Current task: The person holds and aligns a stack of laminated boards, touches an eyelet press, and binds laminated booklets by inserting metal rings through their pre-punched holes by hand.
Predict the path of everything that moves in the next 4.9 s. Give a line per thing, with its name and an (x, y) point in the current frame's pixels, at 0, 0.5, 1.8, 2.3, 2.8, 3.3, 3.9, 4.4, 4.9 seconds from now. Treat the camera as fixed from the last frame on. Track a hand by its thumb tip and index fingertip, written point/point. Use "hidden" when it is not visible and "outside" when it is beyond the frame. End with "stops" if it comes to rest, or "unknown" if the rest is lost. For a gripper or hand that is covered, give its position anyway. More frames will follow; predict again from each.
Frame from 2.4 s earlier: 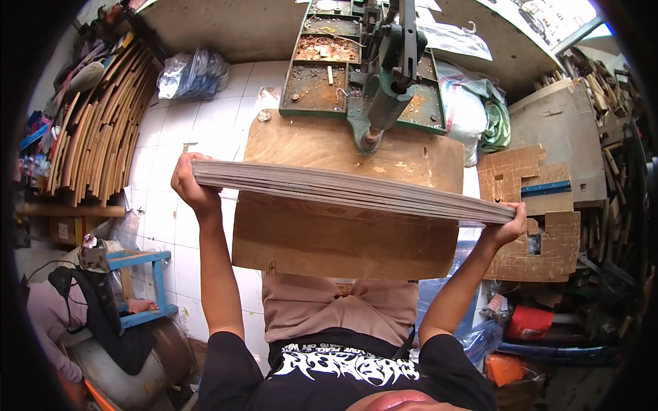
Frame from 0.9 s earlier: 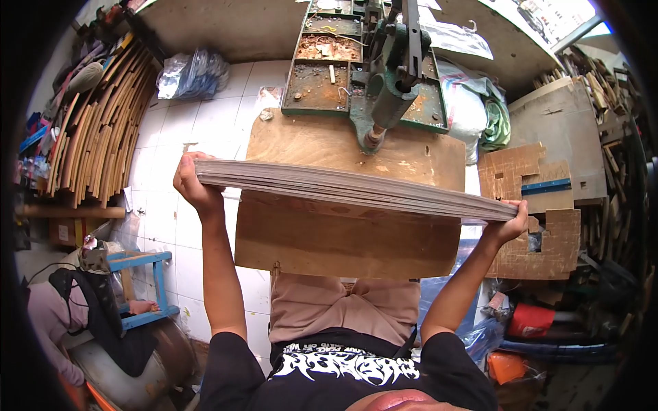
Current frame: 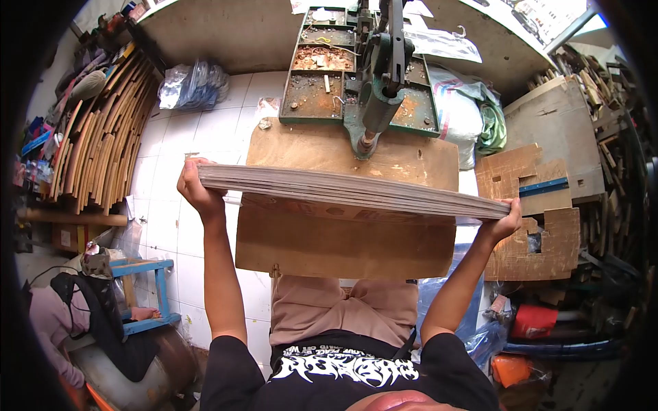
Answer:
stack of laminated boards: (352, 192) (356, 193) (342, 189) (329, 189) stops

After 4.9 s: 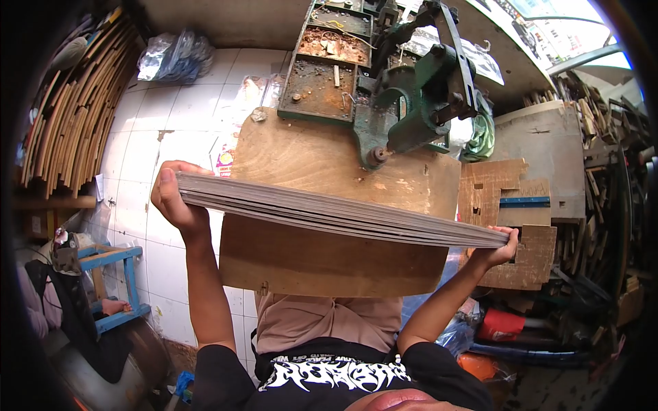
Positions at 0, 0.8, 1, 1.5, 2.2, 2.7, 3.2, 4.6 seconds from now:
stack of laminated boards: (339, 213) (319, 209) (318, 208) (319, 207) (355, 217) (411, 225) (408, 225) (338, 213)

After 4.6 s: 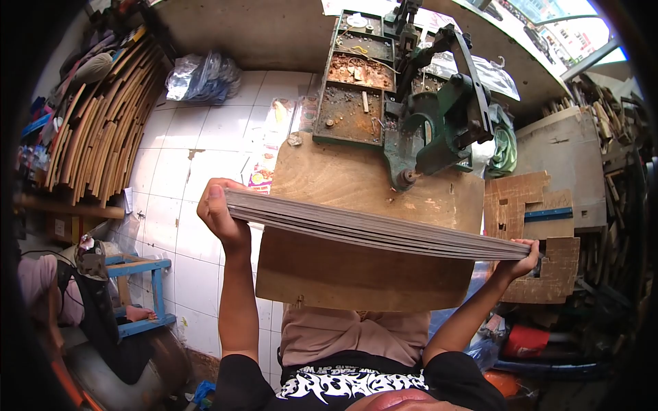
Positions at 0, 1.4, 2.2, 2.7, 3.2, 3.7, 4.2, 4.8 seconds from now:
stack of laminated boards: (372, 231) (442, 242) (433, 240) (423, 238) (415, 238) (412, 238) (399, 235) (397, 237)

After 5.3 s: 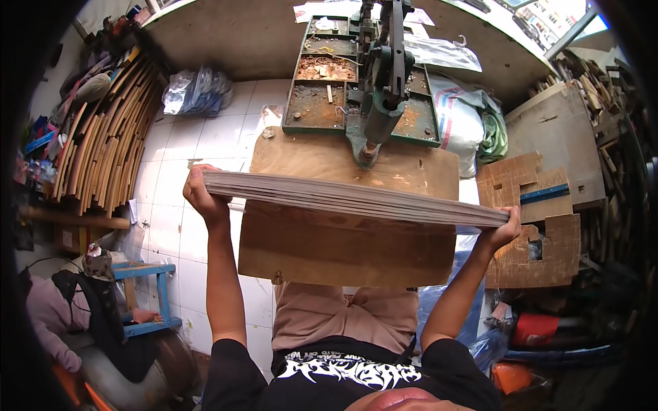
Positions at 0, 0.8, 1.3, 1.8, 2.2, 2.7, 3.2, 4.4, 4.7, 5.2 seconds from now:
stack of laminated boards: (354, 200) (347, 200) (320, 199) (303, 196) (300, 195) (297, 194) (293, 192) (300, 197) stops
right hand: (518, 209)/(504, 212) (518, 210)/(502, 211) (476, 157)/(475, 156) (395, 167)/(381, 149) (390, 166)/(361, 142) (391, 167)/(363, 145) (390, 163)/(362, 142) (392, 166)/(366, 144) (399, 167)/(378, 149) (404, 166)/(391, 151)

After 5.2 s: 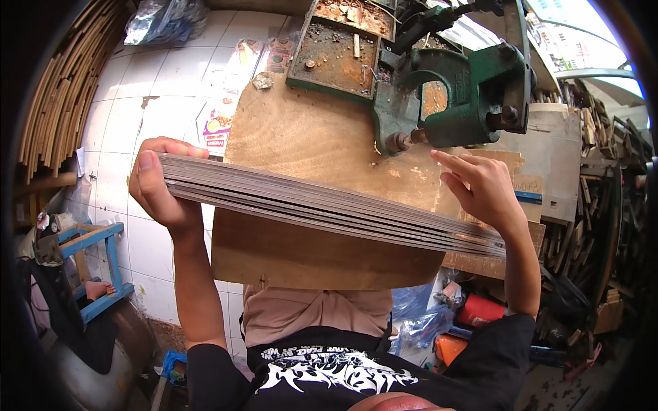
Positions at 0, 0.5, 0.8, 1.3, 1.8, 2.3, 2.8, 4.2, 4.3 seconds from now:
stack of laminated boards: (330, 208) (325, 207) (325, 208) (318, 206) (329, 209) (342, 211) stops
right hand: (448, 176)/(438, 154) (443, 176)/(431, 154) (440, 178)/(425, 153) (430, 170)/(410, 137) (431, 169)/(411, 135) (430, 172)/(413, 135) (429, 177)/(412, 138) (442, 180)/(428, 153) (442, 180)/(429, 154)

